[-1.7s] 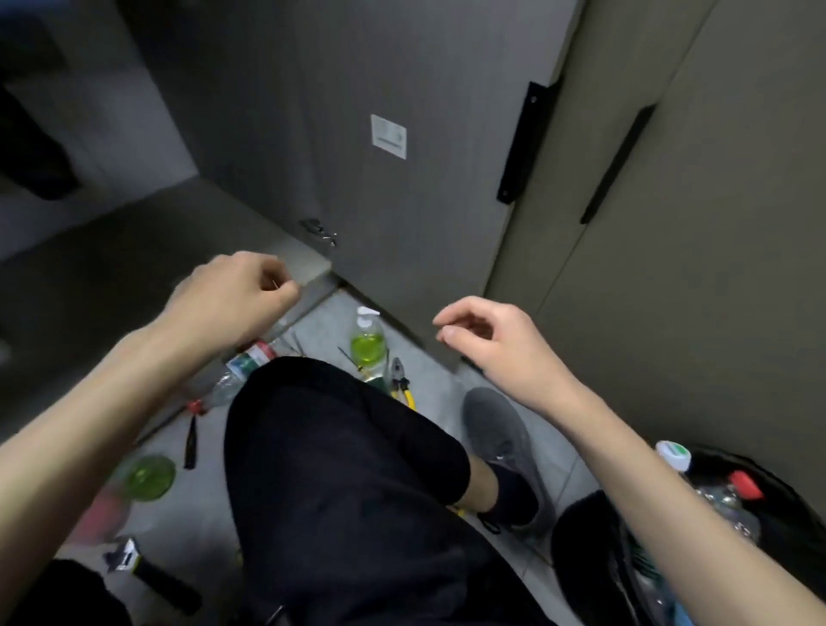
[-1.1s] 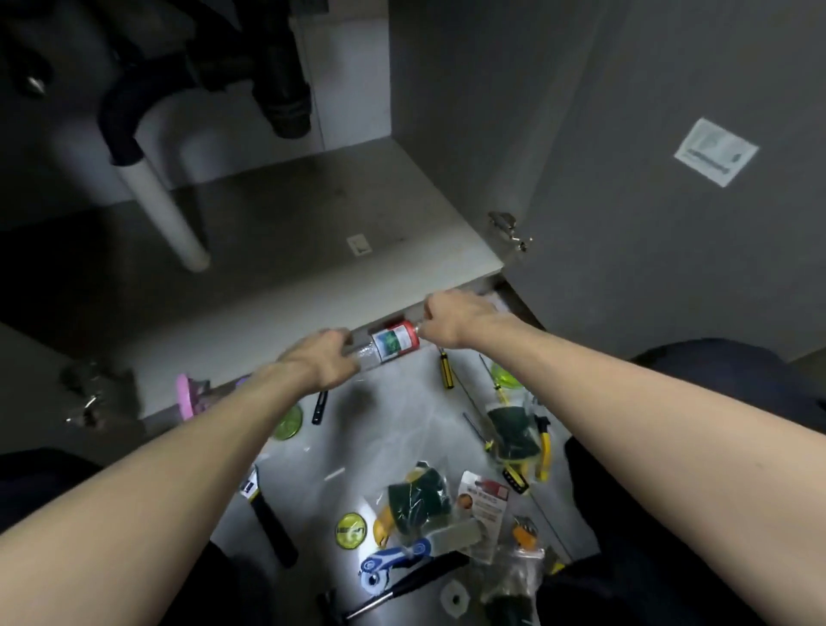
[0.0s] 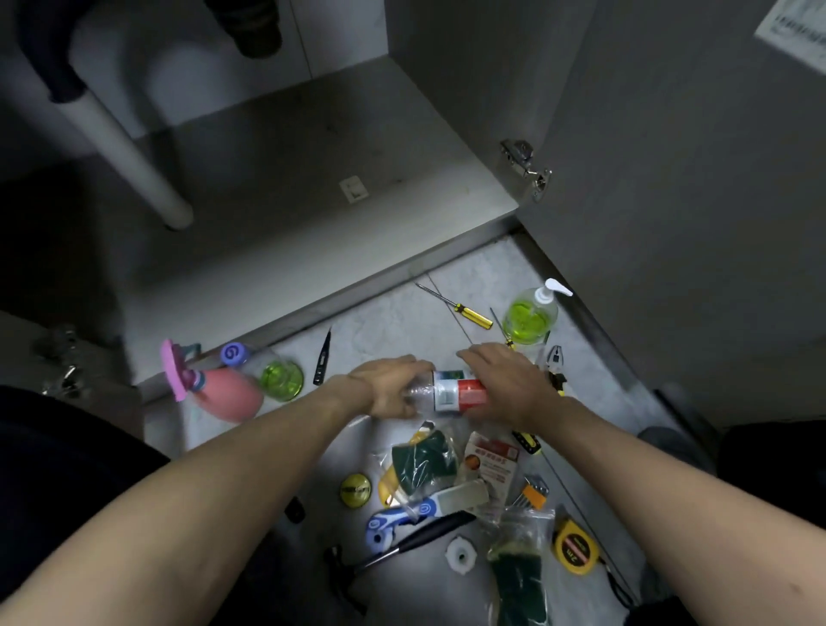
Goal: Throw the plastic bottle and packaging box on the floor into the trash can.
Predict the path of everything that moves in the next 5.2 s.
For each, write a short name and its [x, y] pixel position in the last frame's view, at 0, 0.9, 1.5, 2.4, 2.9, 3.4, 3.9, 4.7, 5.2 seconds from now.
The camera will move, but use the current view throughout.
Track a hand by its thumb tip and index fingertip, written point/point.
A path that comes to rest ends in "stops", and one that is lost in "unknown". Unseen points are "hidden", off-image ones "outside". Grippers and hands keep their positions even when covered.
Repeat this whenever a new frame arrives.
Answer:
clear water bottle with red cap and label: [448, 392] [577, 423] [557, 333] hidden outside outside outside outside hidden
red and white packaging card: [489, 472] [499, 475] [473, 370] outside outside outside outside outside outside
left hand: [418, 415]/[434, 375] [493, 471]/[501, 439] [479, 361]/[461, 371] [675, 78]/[725, 29] outside outside outside outside outside/[789, 274]
right hand: [461, 412]/[460, 350] [576, 471]/[607, 441] [536, 366]/[568, 349] outside outside outside outside outside outside

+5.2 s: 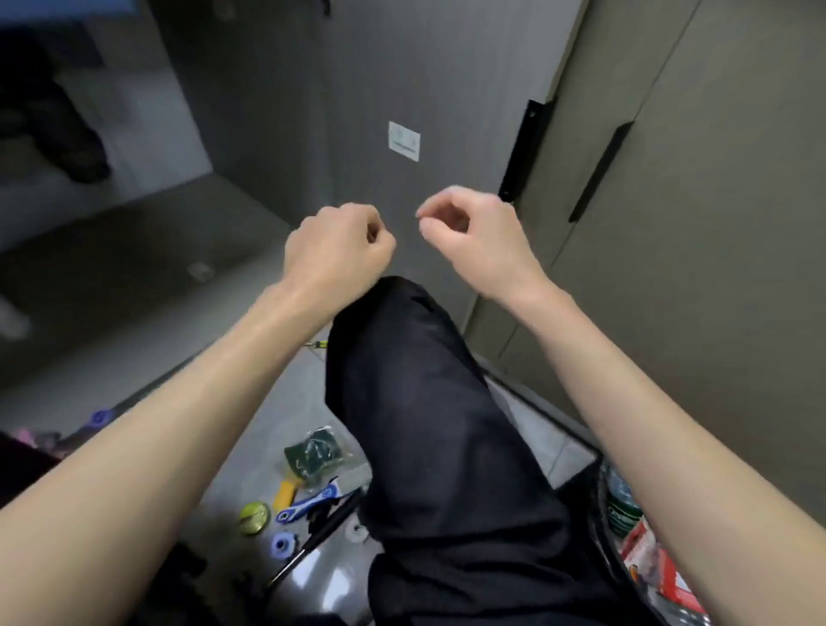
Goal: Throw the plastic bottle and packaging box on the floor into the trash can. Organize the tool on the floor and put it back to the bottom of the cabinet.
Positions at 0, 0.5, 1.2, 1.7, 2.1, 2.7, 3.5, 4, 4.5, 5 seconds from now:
bagged green and yellow sponge: [315, 454] [315, 454] [314, 462] [250, 417] [226, 410] [253, 443] [245, 453] [251, 441] [270, 403] [281, 411]
bagged green and yellow sponge: [399, 533] [399, 533] [399, 533] [320, 416] [292, 412] [292, 412] [275, 351] [274, 355] [282, 358] [282, 358]
bagged green and yellow sponge: [353, 383] [353, 383] [353, 383] [353, 383] [353, 383] [353, 383] [353, 383] [353, 383] [353, 383] [365, 397]
long yellow and black screwdriver: [316, 345] [316, 345] [316, 345] [316, 345] [296, 340] [333, 391] [334, 404] stops
left hand: [381, 230]/[383, 236] [236, 437]/[231, 439] [312, 486]/[288, 454] [270, 409]/[233, 441] [245, 398]/[217, 430] [248, 441]/[239, 463] [254, 456]/[224, 453] [252, 440]/[232, 438] [233, 400]/[248, 442] [297, 434]/[269, 413]
right hand: [427, 225]/[417, 224] [284, 428]/[293, 420] [397, 493]/[396, 478] [302, 374]/[298, 378] [302, 345]/[302, 334] [324, 388]/[326, 375] [270, 363]/[286, 345] [287, 351]/[287, 352] [317, 364]/[321, 373] [365, 423]/[381, 395]

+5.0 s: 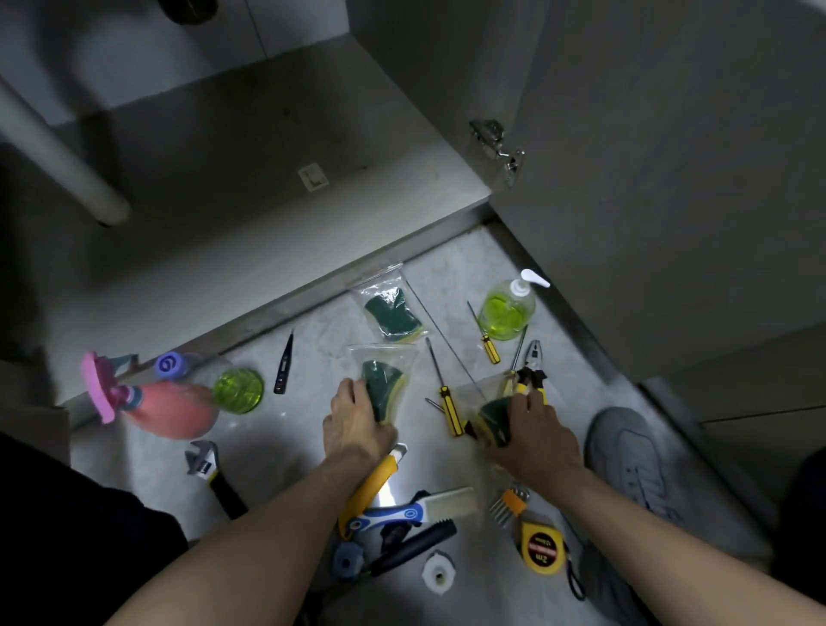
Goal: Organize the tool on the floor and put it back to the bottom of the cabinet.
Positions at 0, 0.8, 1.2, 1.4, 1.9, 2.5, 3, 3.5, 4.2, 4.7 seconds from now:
bagged green and yellow sponge: [382, 388] [356, 365] [398, 301] [416, 287] [411, 291] stops
bagged green and yellow sponge: [497, 419] [432, 278] [432, 288] [447, 295] stops
green soap pump bottle: [507, 311] [507, 311] [507, 311] [507, 311] [506, 309] [389, 261] [319, 373] [335, 361] [362, 371] [264, 353]
black voltage tester pen: [284, 364] [284, 364] [284, 364] [284, 364] [284, 364] [284, 364] [284, 364] [304, 394] [335, 442] [332, 458]
left hand: [395, 426]/[366, 385] [383, 392]/[349, 391] [415, 330]/[392, 319] [401, 316]/[399, 293] [385, 341]/[391, 334] [244, 366]/[253, 372] [181, 369]/[165, 347] [277, 347]/[282, 327] [317, 460]/[321, 439] [190, 417]/[188, 428]
right hand: [483, 442]/[513, 407] [426, 282]/[446, 268] [455, 298]/[449, 290] [470, 349]/[461, 341] [526, 281]/[523, 256] [378, 228]/[393, 232] [314, 352]/[301, 359] [331, 356]/[322, 334] [343, 343]/[346, 338] [233, 320]/[249, 332]

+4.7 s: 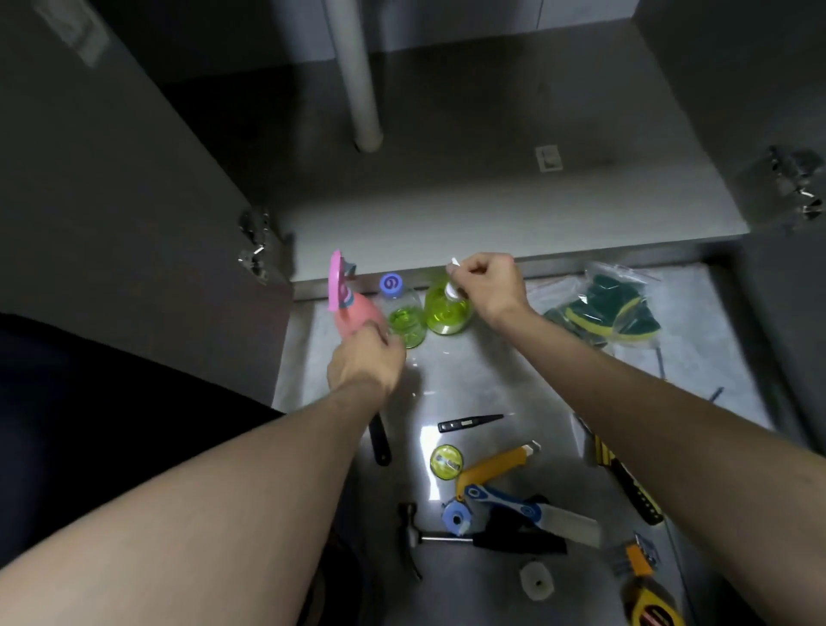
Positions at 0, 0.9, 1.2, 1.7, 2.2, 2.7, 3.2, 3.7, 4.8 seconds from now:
claw hammer with black handle: [480, 541] [480, 541] [480, 541] [480, 541] [483, 540] [484, 556] [452, 463] [437, 399] [304, 434]
adjustable wrench with black handle: [378, 436] [378, 436] [378, 436] [378, 436] [378, 436] [378, 436] [378, 436] [378, 436] [368, 406]
blue and white scrub brush: [533, 512] [533, 512] [533, 512] [533, 512] [538, 525] [540, 514] [564, 528] stops
left hand: [390, 334]/[381, 341] [399, 269]/[387, 264] [395, 291]/[376, 267] [456, 506]/[449, 499] [466, 551]/[465, 511] [468, 563]/[471, 512] [442, 462]/[443, 446] [404, 420]/[407, 423] [317, 447]/[313, 464]
right hand: [447, 266]/[456, 282] [459, 275]/[449, 279] [467, 283]/[460, 274] [525, 509]/[530, 490] [558, 562]/[564, 531] [552, 535]/[565, 522] [463, 517]/[490, 526] [440, 427]/[443, 448] [362, 437]/[387, 424]

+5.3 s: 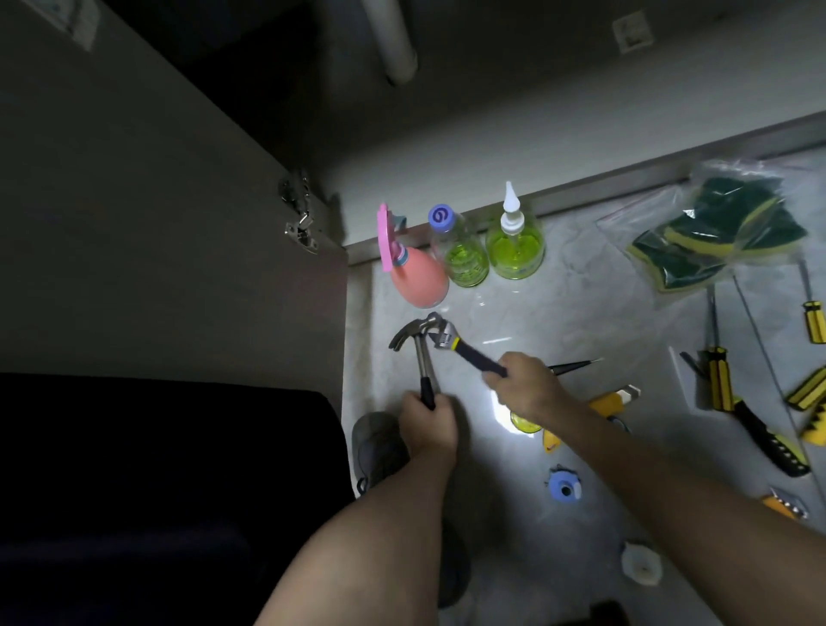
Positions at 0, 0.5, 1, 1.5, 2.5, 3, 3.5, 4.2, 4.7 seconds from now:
black voltage tester pen: [565, 368] [565, 368] [565, 368] [565, 368] [565, 368] [565, 368] [557, 369] [589, 309] [577, 310]
adjustable wrench with black handle: [467, 351] [485, 379] [451, 381] [446, 367] stops
yellow utility knife: [596, 409] [596, 409] [596, 409] [596, 409] [562, 381] [482, 376] [475, 370] [475, 370] hidden
pliers with yellow and black handles: outside outside outside outside outside outside [716, 378] [649, 391] [639, 377]
yellow-green tape roll: [524, 421] [524, 421] [524, 421] [524, 421] [524, 421] [524, 421] [544, 416] [579, 330] [574, 339]
left hand: [439, 398]/[432, 404] [436, 392]/[426, 393] [425, 417]/[420, 406] [438, 391]/[431, 376] [578, 410]/[558, 394] [497, 394]/[477, 390] [538, 433]/[547, 394] [589, 345]/[580, 308] [514, 364]/[505, 348]
right hand: [486, 375]/[502, 384] [499, 413]/[505, 420] [463, 417]/[473, 414] [523, 387]/[527, 395] [798, 385]/outside outside [714, 387]/[739, 392] [645, 419]/[666, 402] [626, 412]/[654, 407]

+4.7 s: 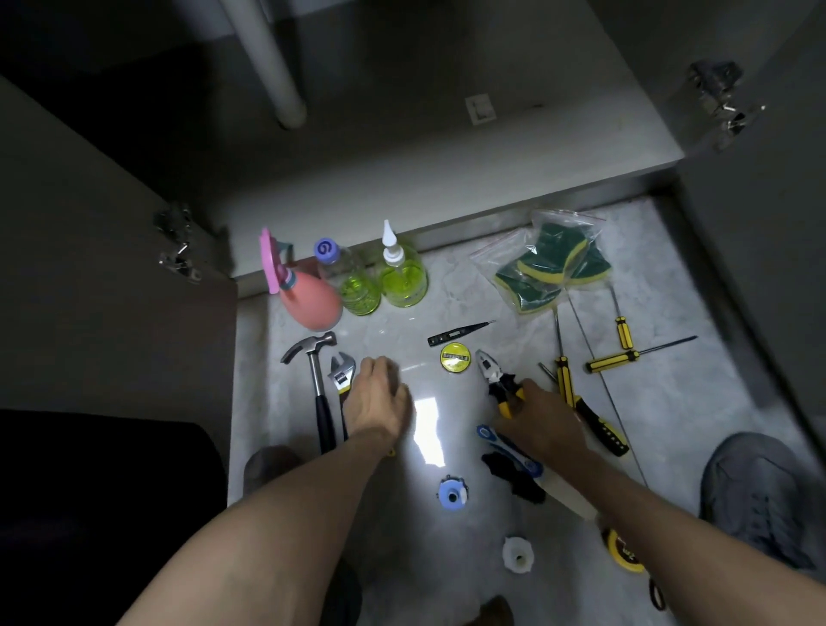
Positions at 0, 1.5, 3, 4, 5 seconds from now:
yellow utility knife: hidden [369, 406] [356, 393] stops
pliers with yellow and black handles: [502, 385] [401, 403] [415, 416] stops
yellow-green tape roll: [454, 358] [454, 358] [454, 358] [454, 358] [468, 346]
blue and white scrub brush: [536, 471] [536, 471] [538, 495] [617, 270] [658, 264]
left hand: [403, 384]/[395, 370] [374, 418]/[360, 418] [524, 494]/[516, 470] [463, 336]/[445, 293] [486, 355]/[479, 313]
right hand: [497, 418]/[518, 411] [392, 430]/[420, 403] [611, 513]/[601, 491] [626, 309]/[651, 305] [565, 342]/[585, 351]

